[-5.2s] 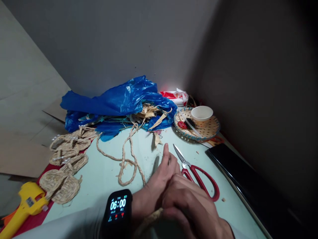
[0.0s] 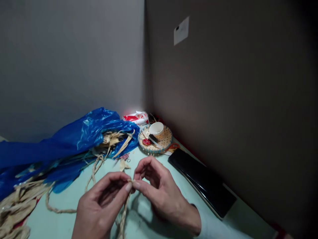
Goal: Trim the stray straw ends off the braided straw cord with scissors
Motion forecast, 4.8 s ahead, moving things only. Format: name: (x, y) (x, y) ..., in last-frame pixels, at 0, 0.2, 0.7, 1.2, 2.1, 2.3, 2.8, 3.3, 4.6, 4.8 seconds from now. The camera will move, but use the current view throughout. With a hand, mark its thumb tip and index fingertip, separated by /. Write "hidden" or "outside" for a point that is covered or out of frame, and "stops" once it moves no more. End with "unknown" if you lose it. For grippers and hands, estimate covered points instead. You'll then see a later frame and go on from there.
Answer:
braided straw cord: (124, 209) (119, 227) (121, 218) (124, 217) (121, 222) (118, 226) (130, 211) (129, 180) (99, 196) (83, 201)
left hand: (136, 184)/(129, 184) (133, 183)/(128, 184) (132, 181)/(126, 184) (132, 184)/(125, 185) (136, 184)/(134, 186) (134, 188)/(136, 190) (141, 177)/(143, 192) (131, 179)/(138, 189) (113, 158)/(120, 165) (102, 154)/(108, 174)
right hand: (129, 189)/(138, 175) (131, 190)/(137, 178) (137, 188)/(135, 189) (129, 187)/(129, 186) (129, 187)/(136, 183) (130, 186)/(132, 189) (142, 159)/(142, 167) (129, 150)/(136, 156) (99, 122)/(107, 134) (93, 126)/(100, 137)

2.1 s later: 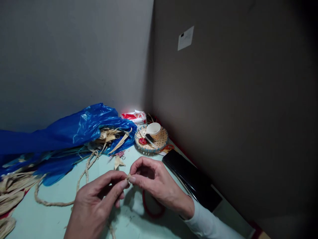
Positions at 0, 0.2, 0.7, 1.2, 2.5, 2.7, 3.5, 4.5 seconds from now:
braided straw cord: (115, 212) (111, 217) (123, 204) (125, 175) (96, 187) (81, 190) (49, 187) (61, 197)
left hand: (131, 179)/(129, 180) (129, 182)/(130, 184) (137, 172)/(137, 187) (127, 174)/(132, 184) (112, 152)/(118, 159) (102, 147)/(105, 167) (57, 138)/(76, 142) (83, 146)/(88, 165)
right hand: (125, 181)/(131, 177) (125, 181)/(127, 183) (138, 156)/(138, 164) (127, 146)/(133, 153) (102, 116)/(108, 128) (96, 119)/(101, 130) (50, 173)/outside (66, 146)/(55, 148)

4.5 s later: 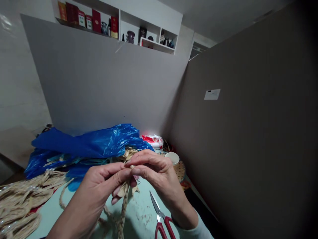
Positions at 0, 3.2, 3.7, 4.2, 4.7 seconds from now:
braided straw cord: (124, 209) (128, 206) (123, 205) (115, 211) (120, 206)
left hand: (138, 169)/(133, 185) (144, 176)/(134, 179) (127, 167)/(131, 171) (138, 171)/(131, 176) (135, 166)/(131, 171)
right hand: (131, 166)/(127, 167) (140, 160)/(133, 171) (126, 161)/(125, 180) (134, 164)/(134, 166) (130, 168)/(137, 172)

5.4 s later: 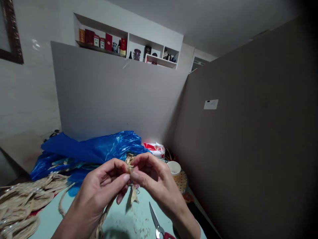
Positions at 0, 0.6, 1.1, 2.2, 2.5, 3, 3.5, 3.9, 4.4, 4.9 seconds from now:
braided straw cord: (104, 218) (108, 228) (114, 225) (101, 215) (101, 212) (104, 207) outside outside outside outside
left hand: (136, 172)/(130, 176) (138, 174)/(133, 177) (138, 177)/(137, 181) (133, 168)/(129, 172) (128, 167)/(122, 171) (128, 173)/(123, 175) (140, 188)/(133, 180) (143, 226)/(140, 230) outside outside
right hand: (128, 173)/(132, 172) (135, 169)/(139, 173) (136, 172)/(141, 172) (130, 178)/(135, 171) (130, 172)/(128, 179) (134, 173)/(125, 176) (142, 190)/(137, 194) (145, 229)/outside (149, 226)/(151, 236) (154, 222)/(156, 229)

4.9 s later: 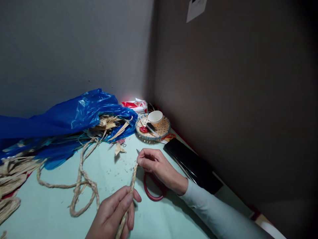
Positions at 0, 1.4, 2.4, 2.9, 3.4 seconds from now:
braided straw cord: (132, 189) (99, 203) (106, 214) (106, 223) (107, 223)
red-handled scissors: (150, 178) (149, 165) (139, 191) (141, 201) (143, 202)
left hand: (136, 189)/(139, 204) (114, 168)/(117, 175) (123, 179)/(122, 193) (122, 186)/(123, 203) (125, 186)/(124, 203)
right hand: (137, 163)/(140, 167) (156, 173)/(155, 169) (132, 204)/(135, 191) (146, 204)/(152, 213) (146, 203)/(146, 213)

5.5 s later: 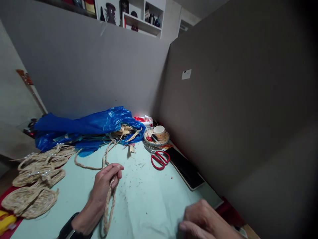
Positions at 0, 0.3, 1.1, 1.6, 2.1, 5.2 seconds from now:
braided straw cord: (108, 196) (107, 193) (112, 137) (113, 134) (116, 131) (114, 148)
left hand: (121, 162)/(122, 159) (120, 156)/(121, 154) (122, 114)/(122, 121) (124, 114)/(124, 120) (127, 114)/(127, 120) (116, 147)/(119, 161)
right hand: (179, 223)/(189, 237) (122, 236)/(121, 214) (121, 120)/(126, 112) (128, 115)/(129, 112) (130, 112)/(130, 112) (116, 125)/(116, 132)

